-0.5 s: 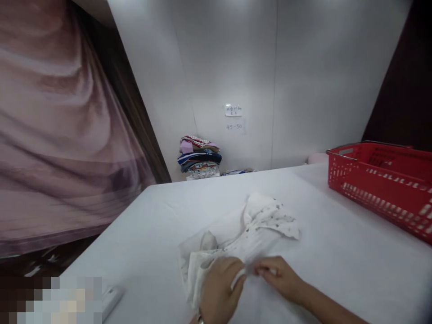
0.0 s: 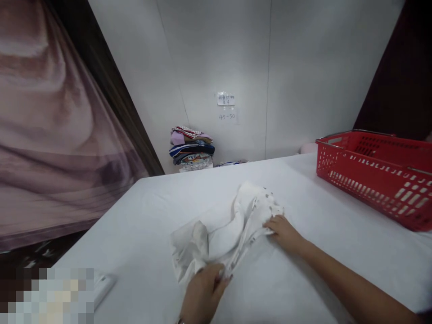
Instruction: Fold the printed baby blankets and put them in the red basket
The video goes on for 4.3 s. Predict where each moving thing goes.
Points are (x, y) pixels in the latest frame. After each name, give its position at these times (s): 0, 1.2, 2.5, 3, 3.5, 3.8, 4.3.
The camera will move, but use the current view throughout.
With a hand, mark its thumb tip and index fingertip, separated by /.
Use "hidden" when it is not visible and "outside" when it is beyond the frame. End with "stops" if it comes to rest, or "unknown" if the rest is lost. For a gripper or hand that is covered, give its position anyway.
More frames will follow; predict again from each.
white printed baby blanket: (229, 232) (237, 237) (232, 235) (249, 201) (241, 230) (238, 229) (243, 206)
left hand: (223, 279)/(224, 271) (194, 229)/(197, 234) unknown
right hand: (275, 234)/(263, 228) (282, 230)/(281, 220) (289, 214)/(286, 217) (337, 163)/(335, 158) (327, 220)/(329, 217) (264, 218)/(260, 202) (314, 165)/(314, 167)

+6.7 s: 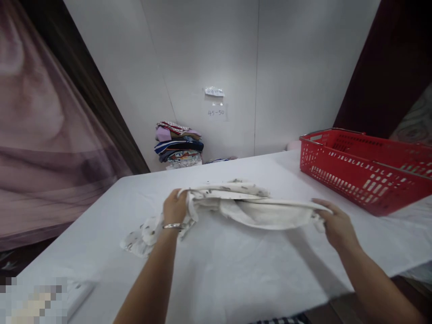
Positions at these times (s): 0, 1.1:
white printed baby blanket: (226, 207) (241, 220)
left hand: (183, 193)/(185, 193) (205, 233)/(206, 236)
right hand: (315, 211)/(312, 203) (272, 241)/(269, 247)

